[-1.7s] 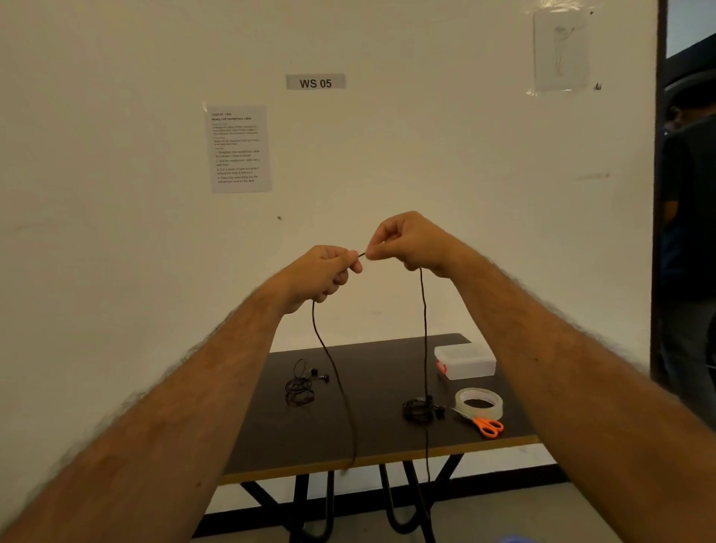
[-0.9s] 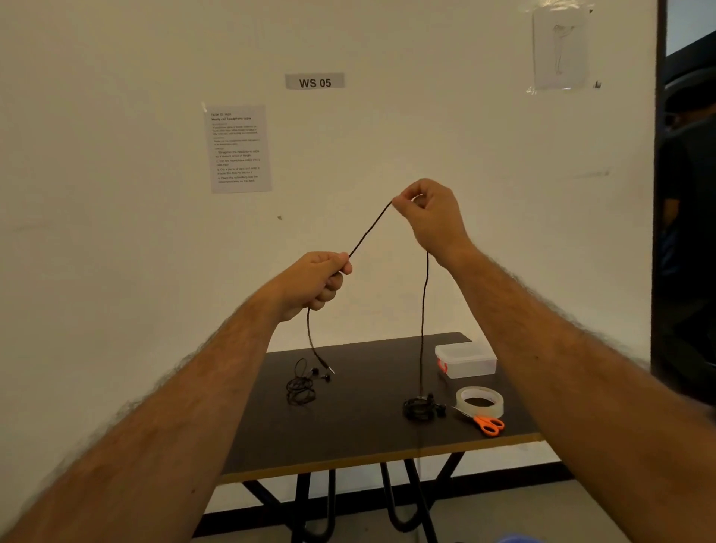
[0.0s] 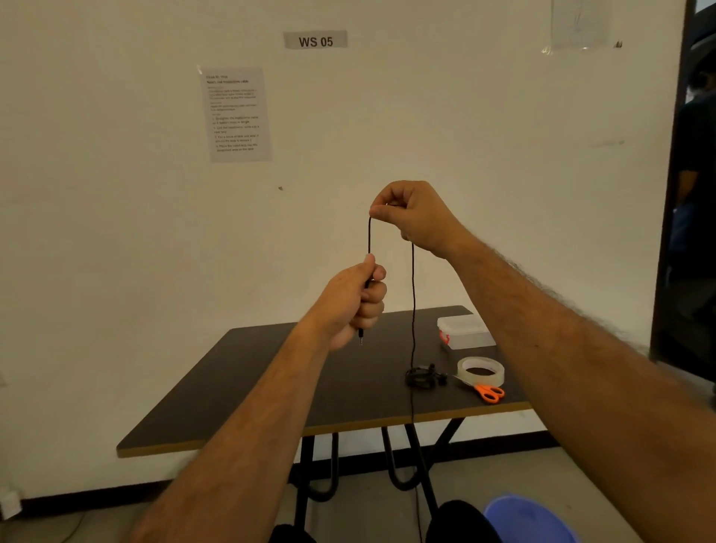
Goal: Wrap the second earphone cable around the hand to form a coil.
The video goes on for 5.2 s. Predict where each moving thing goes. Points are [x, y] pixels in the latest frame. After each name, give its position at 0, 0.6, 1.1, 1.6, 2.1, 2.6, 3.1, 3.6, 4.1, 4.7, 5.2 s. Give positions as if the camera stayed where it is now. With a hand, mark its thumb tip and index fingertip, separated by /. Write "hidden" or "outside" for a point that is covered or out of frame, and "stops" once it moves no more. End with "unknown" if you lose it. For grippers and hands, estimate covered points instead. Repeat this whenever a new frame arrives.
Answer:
black wired earphones: [412, 257] [394, 391] [350, 417] [349, 440] [366, 416] [364, 421] [336, 425] [363, 423] [363, 390] [357, 364] [361, 395]
left hand: [370, 256]/[377, 283] [388, 298]/[399, 328] [350, 340]/[373, 363] [349, 387]/[367, 394] [364, 396]/[373, 438] [364, 386]/[373, 421] [333, 370]/[354, 366] [357, 382]/[368, 420] [362, 363]/[365, 391] [358, 323]/[365, 340] [347, 334]/[355, 359]
right hand: [375, 210]/[377, 214] [377, 302]/[375, 307] [351, 424]/[344, 440] [357, 444]/[351, 453] [373, 401]/[369, 401] [366, 407]/[360, 419] [350, 492]/[331, 488] [368, 420]/[359, 419] [361, 364]/[357, 366] [358, 407]/[350, 427] [366, 404]/[361, 412]

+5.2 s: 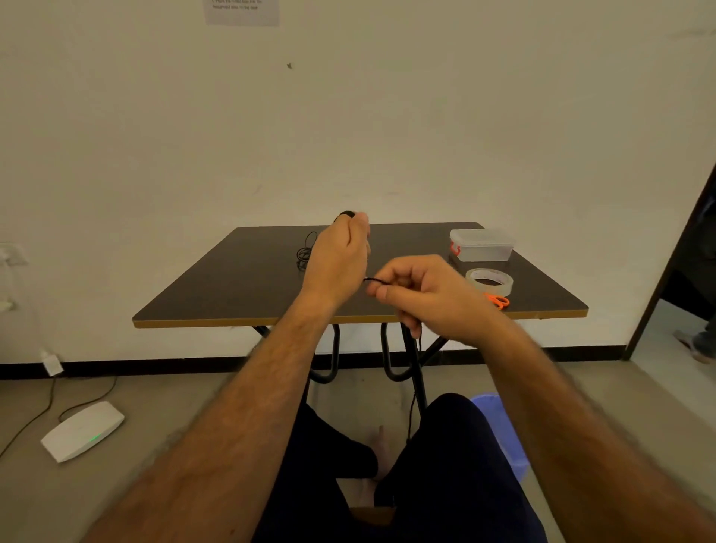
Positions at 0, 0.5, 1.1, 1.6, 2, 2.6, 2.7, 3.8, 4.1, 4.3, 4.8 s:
black wired earphones: [370, 279] [383, 262] [372, 250] [368, 292] [381, 276] [380, 274] [380, 273] [367, 277] [365, 296] [374, 290] [389, 263]
left hand: [360, 217]/[366, 243] [389, 234]/[388, 271] [376, 223]/[380, 244] [360, 230]/[371, 256] [383, 247]/[382, 282] [396, 235]/[383, 272] [397, 234]/[386, 274] [353, 198]/[374, 212] [350, 199]/[370, 193] [363, 216]/[378, 209] [388, 238]/[408, 263]
right hand: [375, 286]/[369, 294] [393, 235]/[390, 235] [374, 291]/[370, 308] [372, 299]/[367, 309] [386, 269]/[384, 272] [396, 240]/[388, 263] [394, 239]/[391, 264] [368, 284]/[351, 286] [365, 321]/[343, 308] [374, 306]/[374, 316] [401, 245]/[394, 246]

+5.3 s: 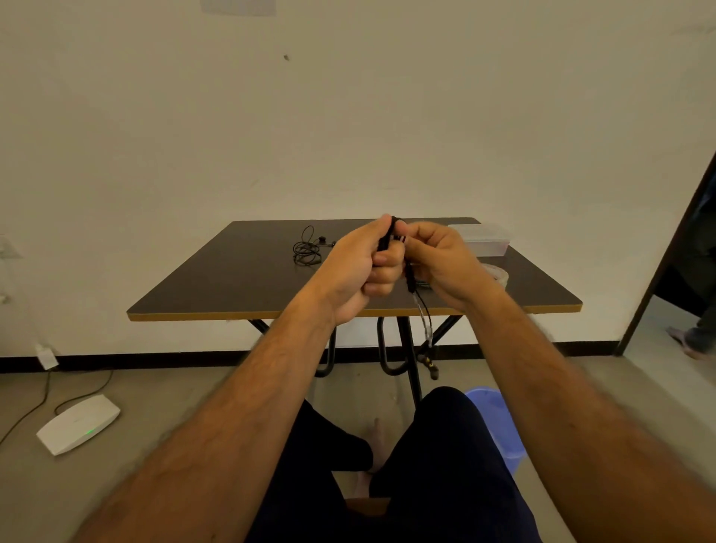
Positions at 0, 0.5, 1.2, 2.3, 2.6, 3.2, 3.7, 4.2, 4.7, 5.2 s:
black wired earphones: [388, 237] [371, 246] [382, 301] [383, 296] [383, 297] [383, 289] [359, 279] [356, 272] [351, 270] [350, 261]
left hand: [385, 217]/[406, 236] [365, 204]/[383, 199] [391, 241]/[390, 294] [385, 257]/[377, 282] [376, 243]/[379, 281] [374, 243]/[374, 273] [339, 258]/[355, 268] [340, 247]/[352, 265] [343, 261]/[347, 268] [338, 264]/[342, 263]
right hand: [395, 235]/[388, 244] [376, 292]/[358, 294] [383, 309]/[376, 317] [417, 250]/[413, 237] [398, 265]/[385, 256] [386, 270]/[379, 259] [371, 264]/[366, 260] [365, 261]/[361, 258] [362, 264]/[358, 260] [361, 255]/[355, 254]

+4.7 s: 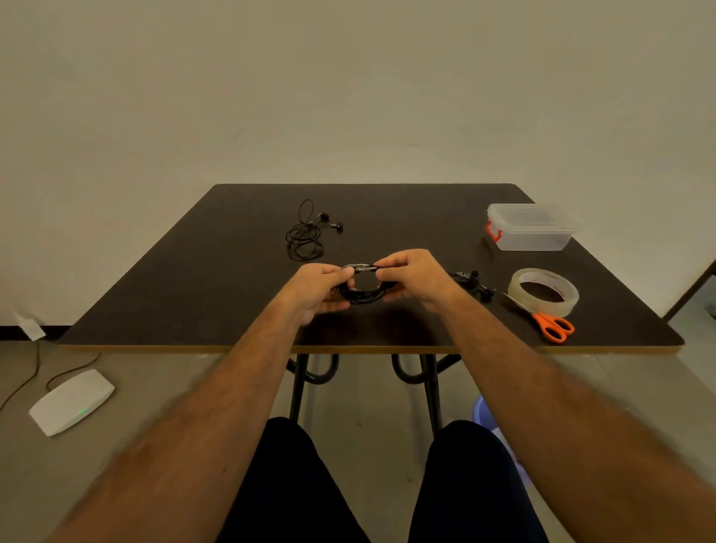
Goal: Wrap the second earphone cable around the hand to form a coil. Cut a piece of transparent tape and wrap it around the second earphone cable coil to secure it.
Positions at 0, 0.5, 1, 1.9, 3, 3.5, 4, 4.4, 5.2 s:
black wired earphones: [362, 284] [361, 268] [355, 291] stops
orange-handled scissors: [543, 321] [543, 321] [543, 321] [543, 321] [543, 321] [543, 321] [540, 323] [553, 332] [572, 299]
roll of transparent tape: [543, 293] [543, 293] [543, 293] [543, 293] [543, 293] [543, 293] [543, 293] [543, 293] [565, 293]
left hand: [352, 271]/[356, 283] [344, 272]/[350, 269] [352, 304]/[354, 285] [350, 295]/[356, 288] [340, 245]/[345, 238] [482, 267]/[482, 258] [520, 297]/[504, 286] [526, 302]/[514, 293] [535, 295]/[530, 294]
right hand: [377, 275]/[373, 268] [376, 260]/[368, 258] [376, 294]/[364, 289] [388, 305]/[380, 279] [406, 263]/[403, 247] [540, 282]/[537, 272] [547, 326]/[546, 312] [559, 336]/[560, 330] [583, 310]/[582, 286]

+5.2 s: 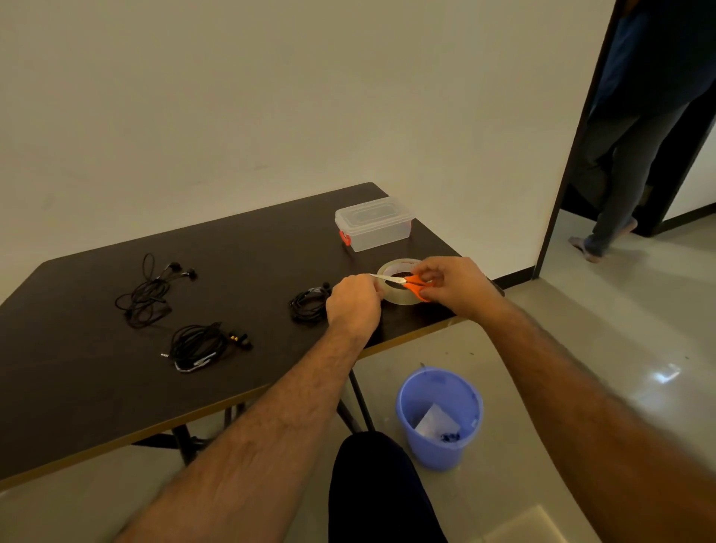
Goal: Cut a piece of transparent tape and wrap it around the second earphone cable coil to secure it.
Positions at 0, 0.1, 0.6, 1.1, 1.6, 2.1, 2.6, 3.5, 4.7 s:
orange-handled scissors: [411, 283] [415, 287] [411, 272] [443, 293] [415, 325] [403, 314] [405, 313] [414, 302] hidden
roll of transparent tape: [402, 281] [405, 282] [416, 275] stops
piece of transparent tape: hidden hidden hidden hidden hidden hidden [380, 298] [371, 292] [266, 300]
left hand: [378, 290]/[377, 290] [382, 291]/[380, 291] [377, 302]/[364, 302] [381, 303]/[380, 314] [382, 300]/[381, 307] [380, 299]/[382, 305] [372, 303]/[373, 313] [369, 301]/[369, 305] [260, 306]/[265, 318]
right hand: [416, 293]/[413, 270] [420, 297]/[417, 274] [410, 280]/[427, 267] [431, 289]/[433, 302] [408, 298]/[401, 340] [393, 290]/[390, 328] [391, 304]/[395, 327] [418, 300]/[423, 285] [270, 294]/[272, 295]

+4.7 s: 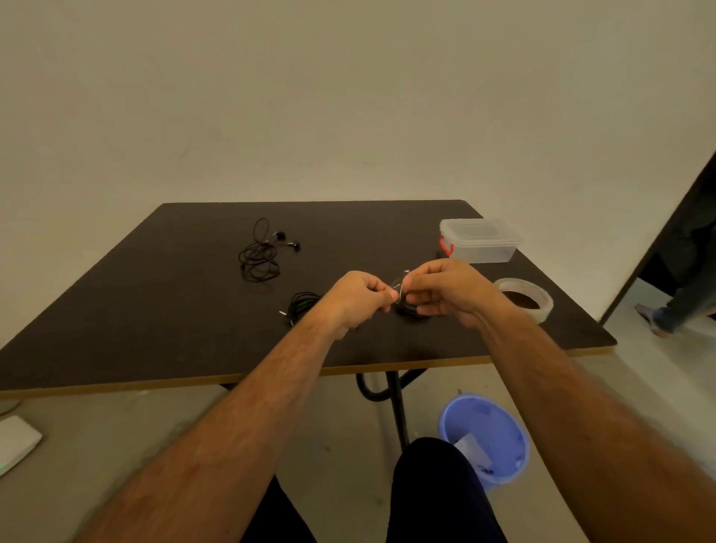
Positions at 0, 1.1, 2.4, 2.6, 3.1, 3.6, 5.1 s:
black wired earphones: [302, 308] [302, 308] [325, 312] [325, 312] [343, 317] [373, 342] [445, 303]
piece of transparent tape: [399, 287] [364, 287] [371, 275] [373, 273] [347, 268] hidden [462, 217]
left hand: [396, 291]/[395, 303] [358, 303]/[361, 305] [328, 320]/[323, 316] [327, 316]/[321, 314] [337, 297]/[330, 320] [363, 283]/[369, 320] [400, 164]/[433, 219]
right hand: [403, 283]/[402, 283] [366, 288]/[364, 289] [382, 266]/[382, 267] [384, 264]/[384, 265] [354, 263]/[354, 263] [369, 246]/[369, 251] [470, 211]/[498, 180]

